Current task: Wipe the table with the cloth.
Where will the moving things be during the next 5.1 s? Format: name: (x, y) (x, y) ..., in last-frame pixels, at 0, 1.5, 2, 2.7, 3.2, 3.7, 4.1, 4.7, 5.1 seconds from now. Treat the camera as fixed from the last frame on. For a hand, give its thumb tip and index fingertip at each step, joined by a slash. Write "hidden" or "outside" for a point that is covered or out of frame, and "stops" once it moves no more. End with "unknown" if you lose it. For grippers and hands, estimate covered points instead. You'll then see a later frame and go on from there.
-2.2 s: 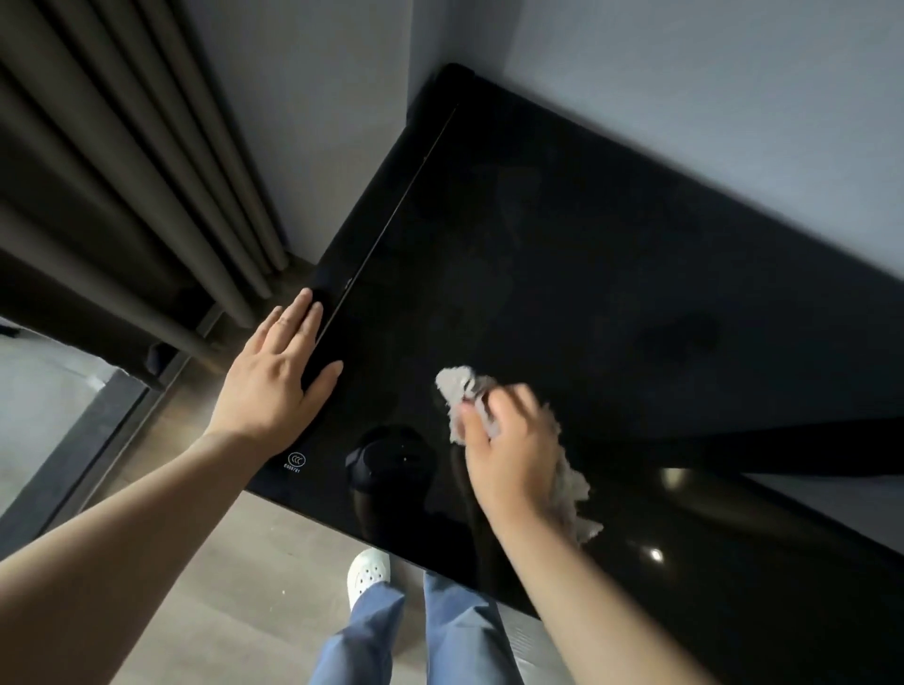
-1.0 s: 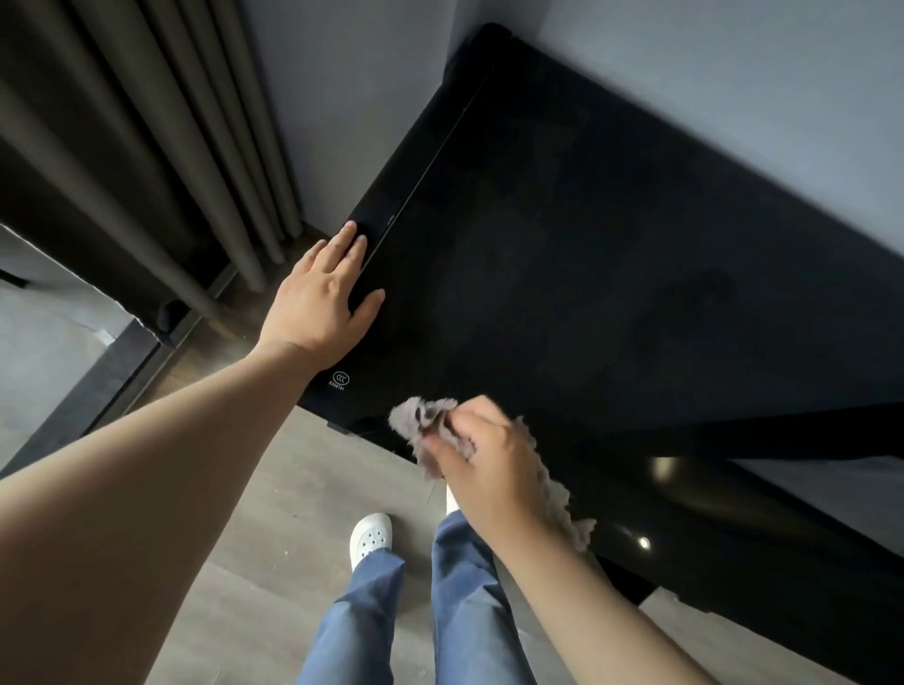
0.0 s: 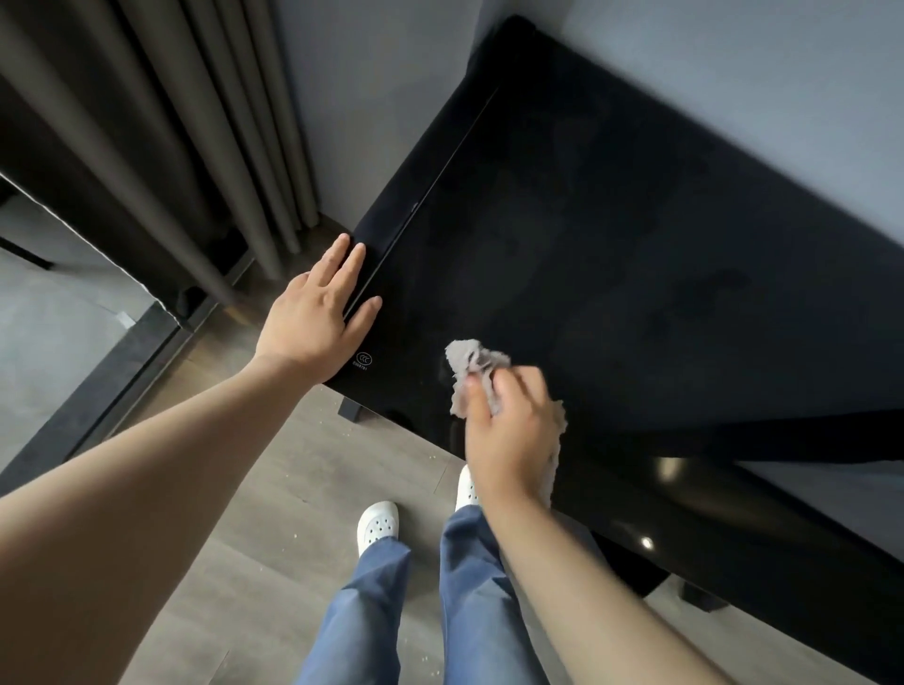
grey cleaning cloth: (483, 376) (641, 168) (577, 116) (633, 155) (655, 167) (605, 158) (545, 279) (551, 184) (569, 274)
left hand: (376, 297)/(357, 241) (437, 170)/(414, 136) (433, 165)/(408, 142) (446, 161)/(419, 144) (447, 157)/(419, 133) (443, 158)/(420, 127) (437, 157)/(415, 127) (438, 149)/(416, 119) (448, 151)/(426, 121)
right hand: (475, 380)/(482, 392) (663, 79)/(668, 104) (570, 113)/(573, 126) (545, 125)/(557, 119) (583, 116)/(603, 116) (608, 89)/(612, 107) (505, 191)/(513, 207) (546, 189)/(555, 185) (580, 186)/(584, 190)

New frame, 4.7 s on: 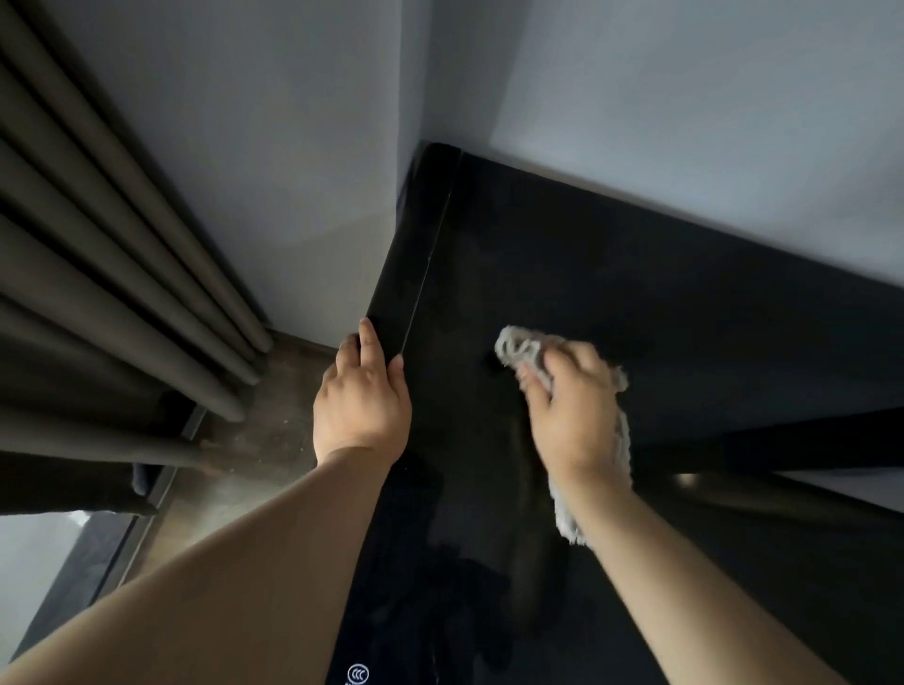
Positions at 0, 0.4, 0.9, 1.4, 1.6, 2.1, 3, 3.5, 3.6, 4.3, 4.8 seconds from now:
grey cleaning cloth: (534, 360) (581, 471) (548, 582) outside (555, 575) outside outside (525, 466) (525, 426) (527, 303) (538, 245)
left hand: (394, 356)/(359, 318) (406, 359)/(372, 321) (402, 346)/(369, 309) (341, 533)/(308, 563) (331, 532)/(294, 568) (334, 555)/(305, 585) (336, 581)/(299, 607) (359, 409)/(321, 381) (369, 373)/(328, 350) (415, 307)/(386, 293) (415, 298)/(386, 285)
right hand: (531, 370)/(539, 359) (570, 364)/(574, 361) (522, 449)/(527, 466) (447, 623)/(476, 658) (552, 459)/(571, 504) outside (531, 612)/outside (521, 363)/(528, 376) (520, 325)/(524, 339) (504, 209)/(514, 216) (520, 153)/(523, 163)

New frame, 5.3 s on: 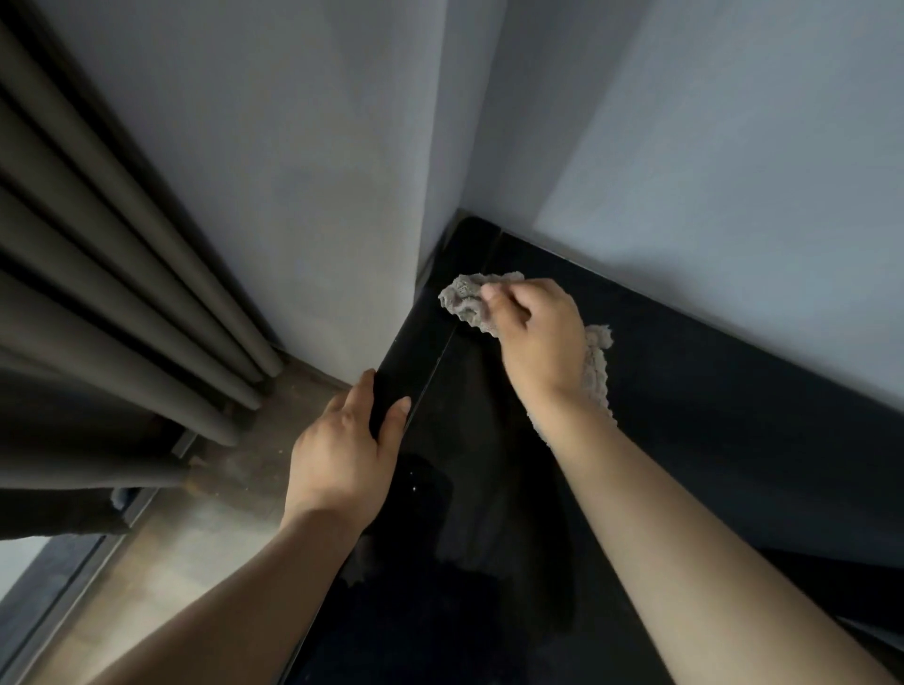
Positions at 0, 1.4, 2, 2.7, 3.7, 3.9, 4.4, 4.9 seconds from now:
grey cleaning cloth: (480, 305) (585, 420) (571, 457) (612, 456) (507, 507) (527, 571) (514, 487) outside
left hand: (402, 395)/(372, 364) (408, 368)/(390, 353) (302, 553)/(311, 500) (314, 547)/(314, 500) (321, 513)/(317, 514) (321, 522)/(316, 518) (307, 526)/(298, 545) (226, 680)/(247, 630)
right hand: (490, 283)/(489, 288) (483, 348)/(488, 345) (471, 371)/(475, 372) (506, 378)/(511, 377) (479, 389)/(481, 384) (415, 470)/(420, 464) (484, 474)/(522, 457) (468, 581)/(480, 586)

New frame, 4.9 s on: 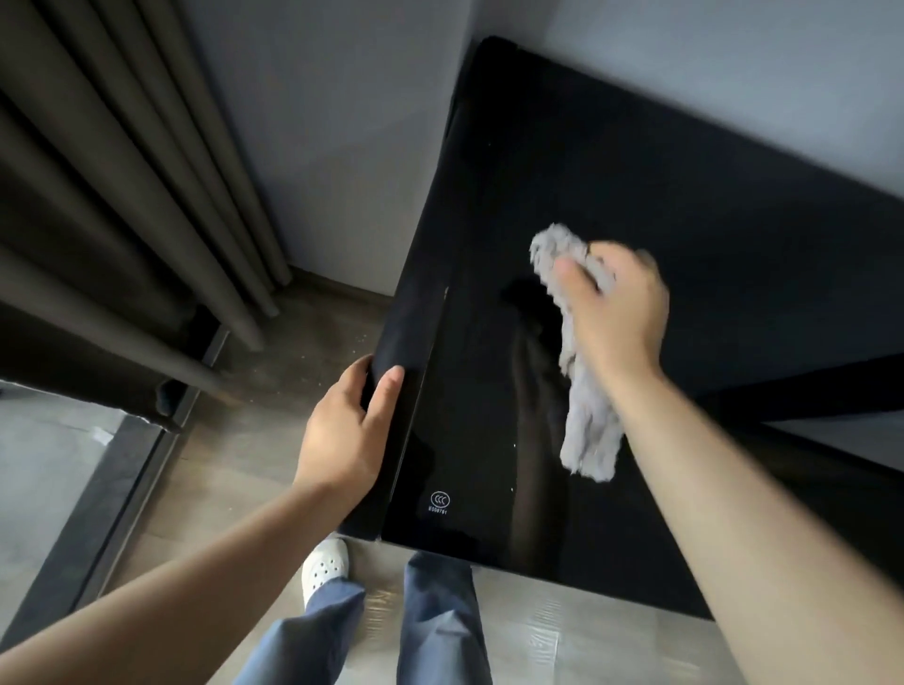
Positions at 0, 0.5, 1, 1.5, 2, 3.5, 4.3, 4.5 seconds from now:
grey cleaning cloth: (579, 370) (480, 491) (453, 574) (507, 361) (475, 469) (501, 495) (539, 117) (521, 153)
left hand: (392, 365)/(387, 355) (389, 376)/(394, 376) (386, 372)/(389, 372) (376, 380)/(379, 365) (338, 386)/(373, 381) (206, 508)/(223, 493) (352, 186)/(357, 189) (345, 180)/(342, 200)
right hand: (562, 257)/(567, 270) (476, 472)/(482, 461) (432, 561)/(440, 550) (510, 251)/(523, 247) (457, 378)/(459, 371) (485, 366)/(493, 377) outside/(549, 8) (481, 72)/(496, 54)

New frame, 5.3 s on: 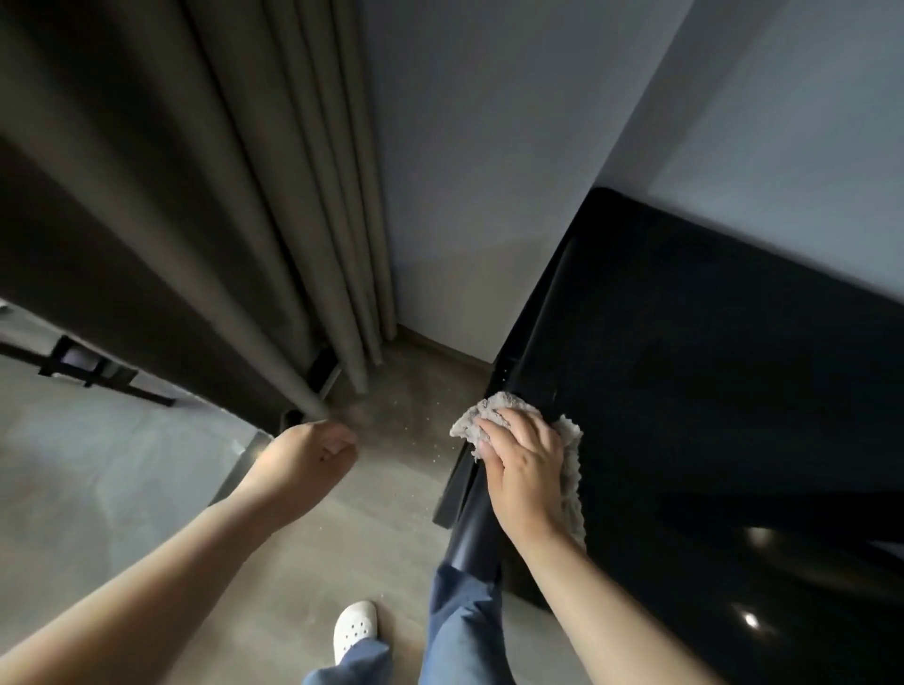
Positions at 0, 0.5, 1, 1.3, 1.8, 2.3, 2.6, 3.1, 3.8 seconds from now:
grey cleaning cloth: (516, 418) outside outside hidden hidden hidden hidden outside outside
left hand: (357, 450)/(362, 452) (189, 670)/(199, 654) outside unknown
right hand: (486, 438)/(481, 421) outside outside unknown

